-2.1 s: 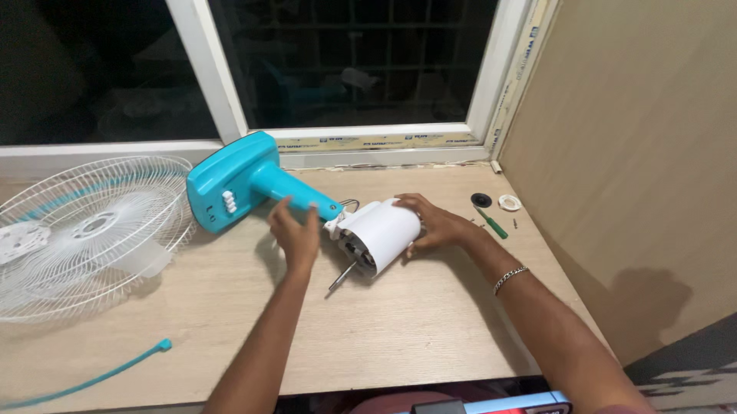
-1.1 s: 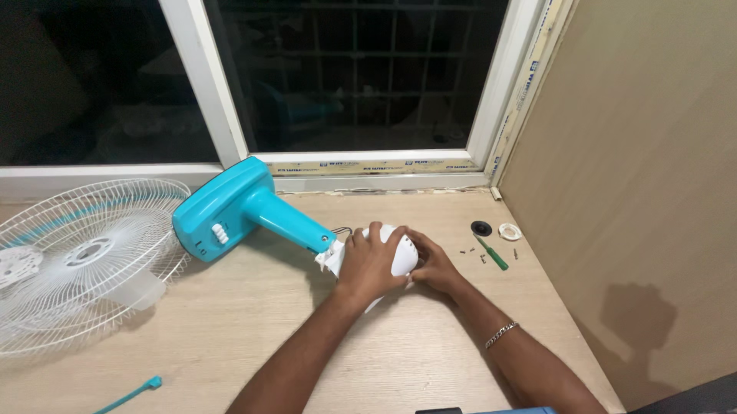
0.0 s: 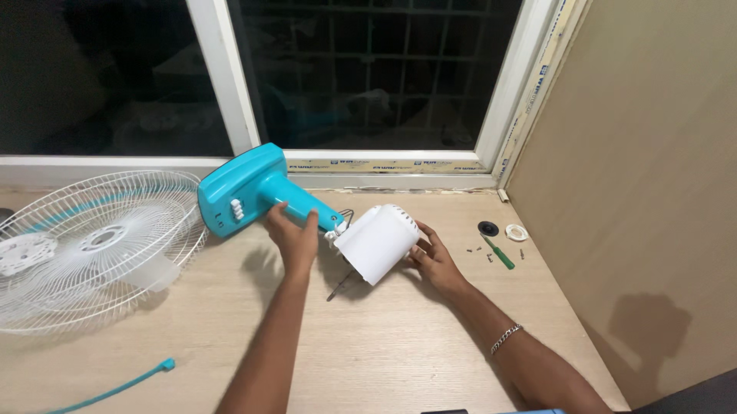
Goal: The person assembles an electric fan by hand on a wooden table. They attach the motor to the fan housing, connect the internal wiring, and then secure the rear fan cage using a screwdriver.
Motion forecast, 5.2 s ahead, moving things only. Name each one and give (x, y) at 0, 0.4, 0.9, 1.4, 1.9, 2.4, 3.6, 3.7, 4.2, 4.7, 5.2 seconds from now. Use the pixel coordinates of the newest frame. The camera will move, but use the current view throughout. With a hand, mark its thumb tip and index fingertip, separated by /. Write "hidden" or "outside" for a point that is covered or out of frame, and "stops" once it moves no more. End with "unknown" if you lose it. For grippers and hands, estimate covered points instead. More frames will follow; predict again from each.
teal fan stand with motor: (288, 195) (292, 197) (294, 194) (295, 196) (299, 194) (299, 194) (305, 190) (304, 190) (299, 192) (307, 191) (300, 196)
white plastic motor cover: (378, 243) (386, 241) (388, 241) (384, 249) (381, 243) (377, 244) (392, 249) (393, 246) (421, 238) (501, 200) (466, 189)
left hand: (316, 213)/(284, 202) (359, 271)/(346, 269) (386, 281)/(353, 260) (378, 267)/(353, 278) (364, 270)/(345, 271) (337, 267)/(336, 267) (345, 264)/(351, 263) (346, 262)/(353, 260) (354, 252)/(355, 253) (381, 255)/(380, 256) (388, 261)/(390, 262)
right hand: (412, 251)/(413, 228) (422, 232)/(425, 231) (416, 275)/(397, 214) (405, 279)/(395, 219) (419, 249)/(404, 202) (410, 244)/(407, 203) (408, 284)/(417, 226) (408, 281)/(420, 222) (424, 266)/(454, 214) (496, 226)/(545, 187) (469, 215)/(502, 181)

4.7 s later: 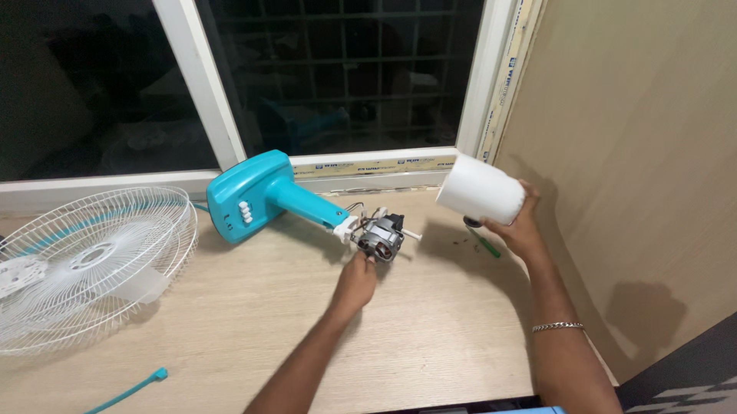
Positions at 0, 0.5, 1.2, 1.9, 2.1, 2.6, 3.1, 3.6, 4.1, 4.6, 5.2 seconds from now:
teal fan stand with motor: (293, 199) (287, 205) (294, 210) (292, 216) (290, 233) (279, 269) (278, 275) (276, 271) (284, 271) (298, 275) (291, 277)
white plastic motor cover: (480, 192) (447, 185) (433, 190) stops
left hand: (370, 256)/(370, 257) (379, 262)/(382, 263) (339, 261)/(326, 230) (326, 235)/(349, 219) (328, 235)/(352, 223) (322, 274)/(338, 253) (324, 275)/(340, 239) (328, 274)/(329, 258) (329, 278)/(330, 254) (328, 269)/(332, 266) (331, 277)/(337, 259)
right hand: (480, 218)/(523, 177) (454, 211)/(483, 174) (394, 282)/(396, 235) (385, 274)/(377, 261) (389, 277)/(382, 256) (388, 271)/(389, 253) (381, 262)/(389, 246) (384, 249)/(387, 229) (380, 239)/(394, 217) (390, 297)/(404, 304) (346, 296)/(359, 290)

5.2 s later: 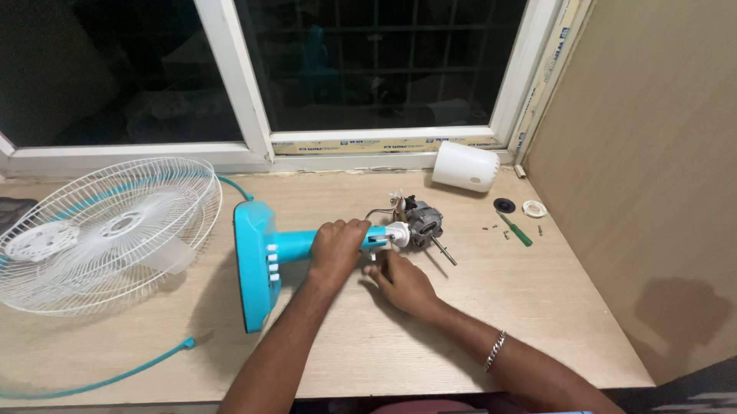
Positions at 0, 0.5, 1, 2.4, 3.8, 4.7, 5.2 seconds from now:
left hand: (353, 248)/(361, 230) (354, 246)/(362, 229) (356, 245)/(367, 223) (355, 241)/(368, 223) (355, 246)/(371, 222) (357, 241)/(374, 221) (367, 242)/(381, 222)
right hand: (368, 268)/(381, 263) (371, 259)/(369, 260) (377, 255)/(370, 255) (361, 256)/(371, 253) (377, 251)/(372, 252) (371, 250)/(365, 254) (392, 248)/(379, 247)

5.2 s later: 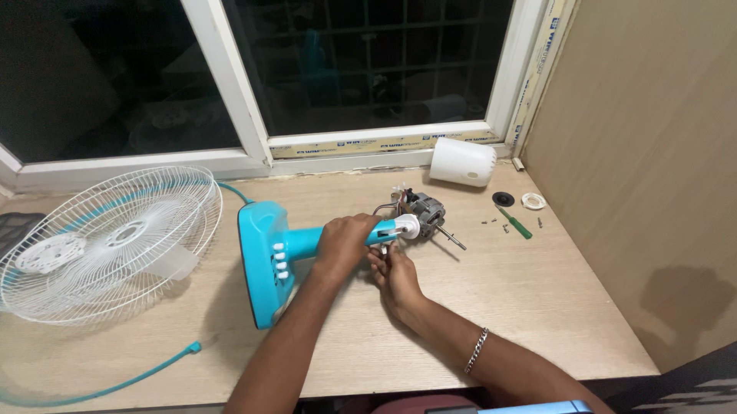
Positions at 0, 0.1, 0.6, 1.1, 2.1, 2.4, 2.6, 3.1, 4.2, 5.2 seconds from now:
teal fan stand with motor: (317, 240) (318, 238) (316, 238) (316, 238) (314, 230) (311, 220) (310, 220) (307, 225) (305, 234) (331, 232)
left hand: (367, 241)/(380, 220) (366, 243)/(382, 219) (363, 244)/(384, 217) (361, 244)/(381, 217) (359, 241)/(372, 220) (351, 228)/(367, 212) (347, 222)/(359, 206) (341, 221)/(351, 205) (347, 247)/(361, 219) (372, 273)/(373, 238)
right hand: (393, 246)/(380, 246) (387, 246)/(377, 247) (383, 248)/(380, 258) (383, 251)/(375, 253) (444, 213)/(453, 220) (431, 241)/(431, 251) (425, 240)/(420, 248) (408, 253)/(407, 264) (418, 212)/(422, 206) (414, 190)/(416, 200)

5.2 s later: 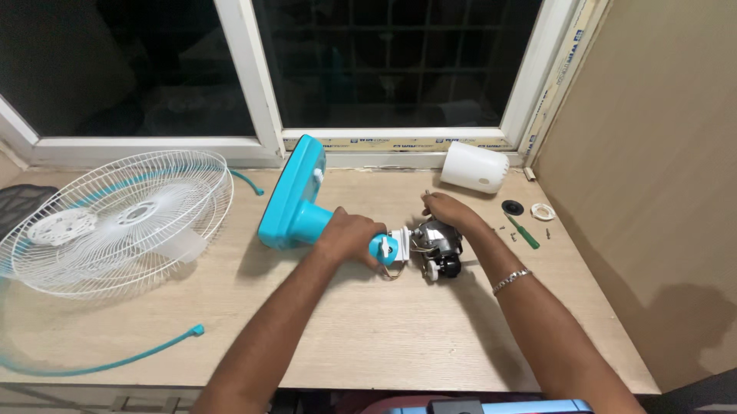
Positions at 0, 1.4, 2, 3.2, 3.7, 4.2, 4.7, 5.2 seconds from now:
green screwdriver: (524, 233) (442, 210) (412, 221) (400, 229) (400, 233) (394, 235) stops
right hand: (421, 193)/(423, 204) (452, 212)/(446, 209) (417, 212)/(412, 214) (395, 234)/(395, 228) (394, 240)/(394, 232) (400, 244)/(387, 226) (396, 247)/(389, 242) (392, 253)/(375, 237)

